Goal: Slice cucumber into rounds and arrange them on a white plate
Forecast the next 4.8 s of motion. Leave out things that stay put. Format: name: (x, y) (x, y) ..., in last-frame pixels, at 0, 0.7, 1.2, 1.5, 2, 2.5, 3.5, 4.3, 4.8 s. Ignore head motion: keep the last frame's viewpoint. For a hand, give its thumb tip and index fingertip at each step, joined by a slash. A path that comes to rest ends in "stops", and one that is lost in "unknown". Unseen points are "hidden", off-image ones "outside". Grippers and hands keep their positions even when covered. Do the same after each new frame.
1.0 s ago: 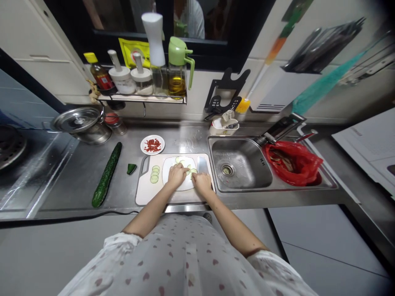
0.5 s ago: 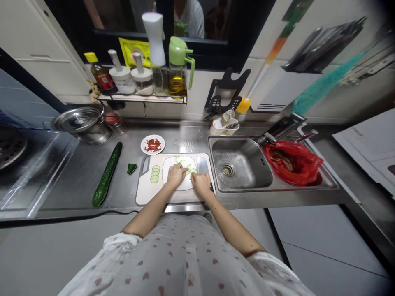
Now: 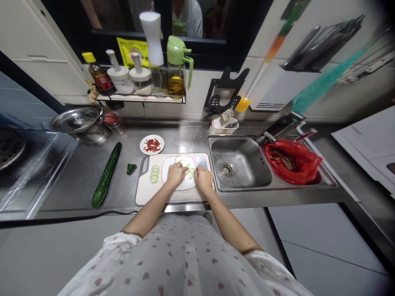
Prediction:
thin cucumber slice: (153, 180) (153, 180) (153, 180) (153, 180) (153, 180) (153, 180) (153, 180) (160, 179) (172, 183)
left hand: (184, 170)/(188, 168) (184, 171)/(187, 168) (186, 174)/(189, 173) (186, 174)/(189, 173) (185, 174)/(189, 172) (186, 173)/(188, 170) (153, 182)/(149, 180) (160, 177)/(157, 175) (173, 179)/(170, 177)
right hand: (195, 171)/(197, 171) (196, 170)/(197, 171) (197, 170)/(198, 172) (197, 170)/(197, 172) (198, 170)/(197, 172) (197, 171)/(197, 170) (198, 181)/(197, 180) (186, 179)/(184, 176) (173, 178)/(172, 179)

